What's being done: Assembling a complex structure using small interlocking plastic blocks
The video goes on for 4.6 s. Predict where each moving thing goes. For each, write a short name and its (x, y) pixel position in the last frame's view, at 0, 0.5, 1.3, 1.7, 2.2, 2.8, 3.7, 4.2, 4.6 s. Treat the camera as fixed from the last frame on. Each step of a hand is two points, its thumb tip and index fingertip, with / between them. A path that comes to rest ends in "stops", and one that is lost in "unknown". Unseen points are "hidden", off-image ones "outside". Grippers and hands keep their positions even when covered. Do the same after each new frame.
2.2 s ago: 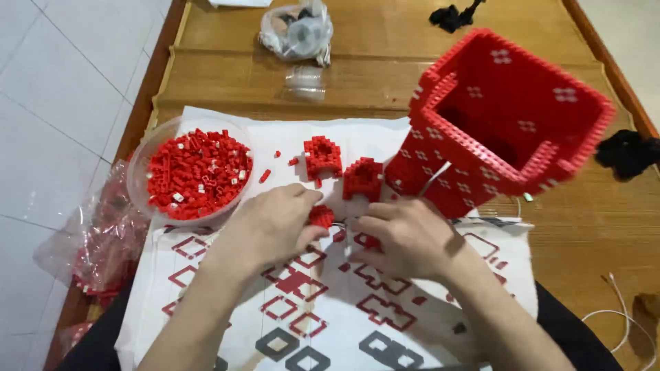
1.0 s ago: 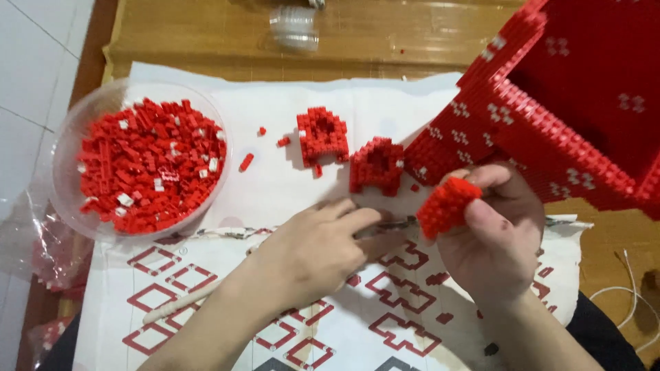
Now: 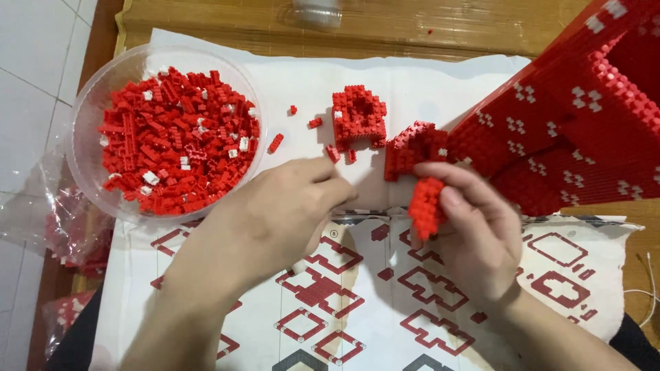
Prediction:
flat red block plate: (426, 207) (416, 204) (427, 235) (397, 211) hidden hidden hidden (299, 237) (294, 248)
small hollow red block assembly: (359, 116) (359, 116) (359, 116) (359, 116) (359, 116) (359, 116) (354, 123) (356, 136) (356, 136)
left hand: (328, 209)/(330, 215) (261, 246)/(327, 229) (413, 261)/(427, 200) (392, 217)/(405, 205) (343, 240)/(326, 225) (307, 244)/(316, 224) (343, 191)/(372, 168) (177, 166)/(173, 116) (155, 206)/(184, 215)
right hand: (448, 198)/(421, 174) (433, 195)/(425, 166) (482, 226)/(444, 200) (633, 204)/(529, 204) (478, 344)/(462, 291) (465, 240)/(428, 204) (402, 197)/(393, 197) (375, 217)/(369, 209) (285, 283)/(281, 221)

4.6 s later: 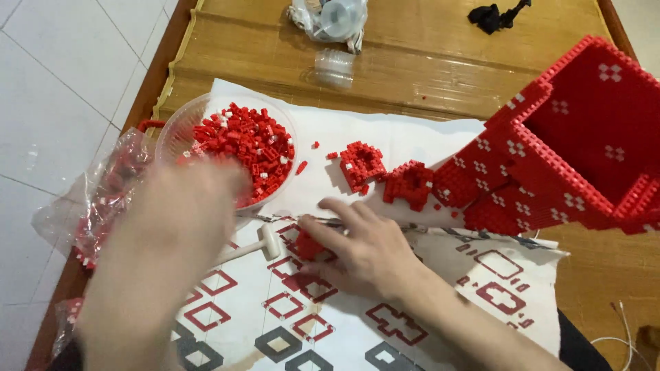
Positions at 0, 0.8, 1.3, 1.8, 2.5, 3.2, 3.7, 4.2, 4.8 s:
flat red block plate: (307, 245) (357, 237) (364, 233) (386, 249) (355, 231) stops
small wooden mallet: (245, 249) (349, 252) (341, 251) (278, 239) stops
thin red brick strip: hidden hidden hidden hidden hidden hidden hidden (391, 178) (406, 185)
left hand: (212, 199)/(228, 210) (335, 252)/(350, 238) (317, 243)/(347, 234) (209, 144)/(225, 127) (206, 136)/(238, 122) (206, 177)/(222, 157) (243, 138)/(246, 122) (398, 189)/(394, 174) (406, 183)/(406, 184)
right hand: (299, 272)/(301, 220) (360, 255)/(355, 221) (365, 251)/(367, 228) (398, 255)/(419, 206) (365, 229)/(361, 225) (581, 320)/(568, 319) (617, 343)/(597, 331) (408, 200)/(407, 180) (408, 198)/(416, 184)

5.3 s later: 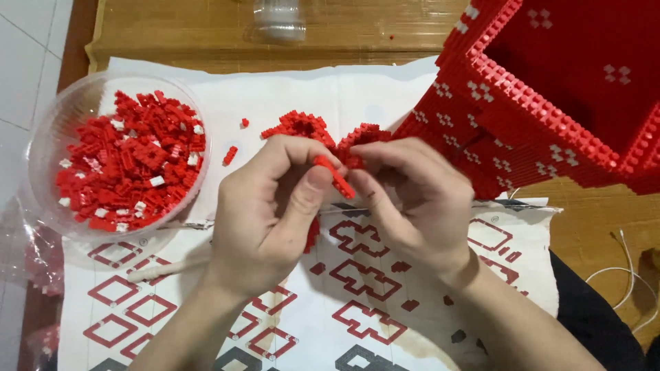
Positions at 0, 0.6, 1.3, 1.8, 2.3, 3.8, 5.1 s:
small red block piece: (353, 163) (381, 198) (407, 182) (480, 196) (415, 182) (378, 192) (369, 190)
thin red brick strip: (334, 176) (362, 200) (391, 180) (252, 189) hidden hidden hidden
left hand: (326, 170)/(334, 164) (367, 212)/(348, 194) (371, 176)/(382, 180) (237, 178)/(246, 179) (460, 100)/(466, 91) (314, 201)/(323, 187) (299, 226)/(278, 238)
right hand: (353, 172)/(353, 151) (379, 207)/(378, 182) (408, 181)/(407, 164) (478, 201)/(486, 184) (413, 182)/(416, 164) (379, 201)/(357, 182) (379, 203)/(357, 207)

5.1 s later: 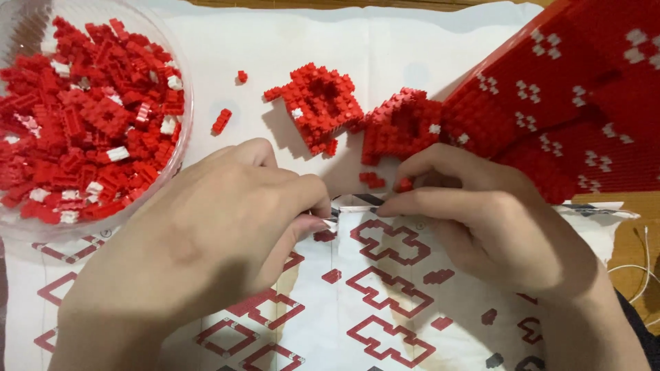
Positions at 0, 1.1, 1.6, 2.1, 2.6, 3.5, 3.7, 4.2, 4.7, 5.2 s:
small red block piece: (404, 185) (432, 166) (434, 169) (440, 174) (455, 210) (441, 213) (439, 217) (423, 201) (427, 203) (426, 198)
tiny red brick: hidden hidden hidden hidden (427, 244) (427, 235) (424, 237) (413, 214) stops
left hand: (310, 227)/(283, 240) (359, 222)/(341, 217) (357, 183)/(387, 171) (393, 230)/(417, 214) (430, 254)/(444, 220) (422, 246)/(430, 221) (421, 255)/(427, 226) (408, 224)/(407, 209) (403, 222)/(397, 204) (411, 226)/(405, 201)
right hand: (418, 203)/(387, 207) (430, 170)/(423, 146) (419, 182)/(427, 151) (426, 186)/(434, 152) (461, 219)/(451, 185) (448, 231)/(454, 197) (446, 235)/(452, 202) (424, 217)/(432, 188) (420, 226)/(427, 186) (430, 204)/(428, 170)

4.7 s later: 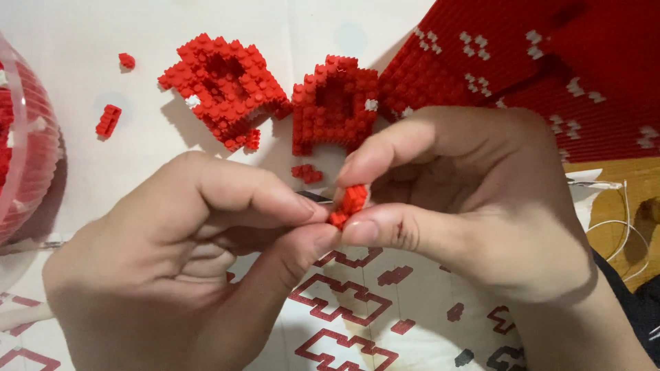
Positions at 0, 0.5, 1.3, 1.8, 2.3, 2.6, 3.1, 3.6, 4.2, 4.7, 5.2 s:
small red block piece: (355, 199) (355, 191) (361, 189) (352, 206) (342, 198) (334, 195) (406, 148) (373, 147) (362, 145) (348, 147) (340, 145)
tiny red brick: (337, 218) (340, 216) (315, 211) (323, 224) (327, 209) (321, 202) hidden hidden hidden hidden hidden
left hand: (328, 225)/(318, 203) (339, 228)/(326, 200) (321, 245)/(317, 181) (322, 246)/(322, 200) (319, 230)/(319, 199) (325, 221)/(307, 199) (187, 203)/(255, 172) unknown
right hand: (347, 229)/(354, 176) (360, 198)/(356, 156) (373, 203)/(369, 156) (376, 222)/(373, 175) (355, 215)/(359, 173) (350, 211)/(352, 170) (406, 147)/(430, 117) (364, 161)/(373, 132) (362, 177)/(364, 118) (349, 181)/(346, 117) (342, 185)/(338, 111)

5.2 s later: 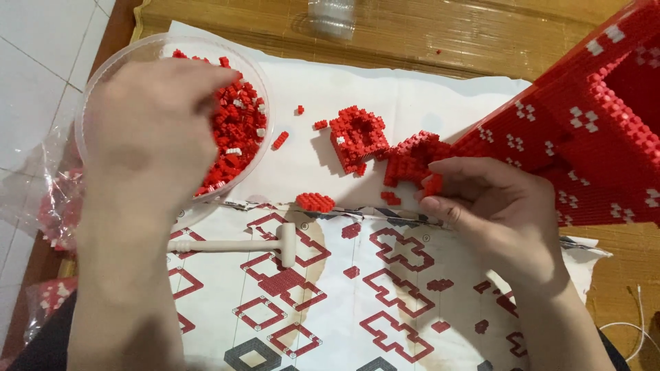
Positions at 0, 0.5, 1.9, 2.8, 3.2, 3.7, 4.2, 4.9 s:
small red block piece: (431, 184) (431, 186) (421, 172) (425, 168) (425, 171) stops
left hand: (191, 107)/(227, 78) (222, 96)/(220, 93) (199, 104)/(223, 77) (177, 123)/(193, 86) (174, 86)/(178, 55) (160, 144)/(186, 129) (122, 81)/(136, 62) (155, 175)/(161, 133)
right hand: (428, 209)/(434, 165) (428, 207)/(434, 165) (415, 187)/(426, 145) (421, 190)/(428, 160) (420, 193)/(429, 161) stops

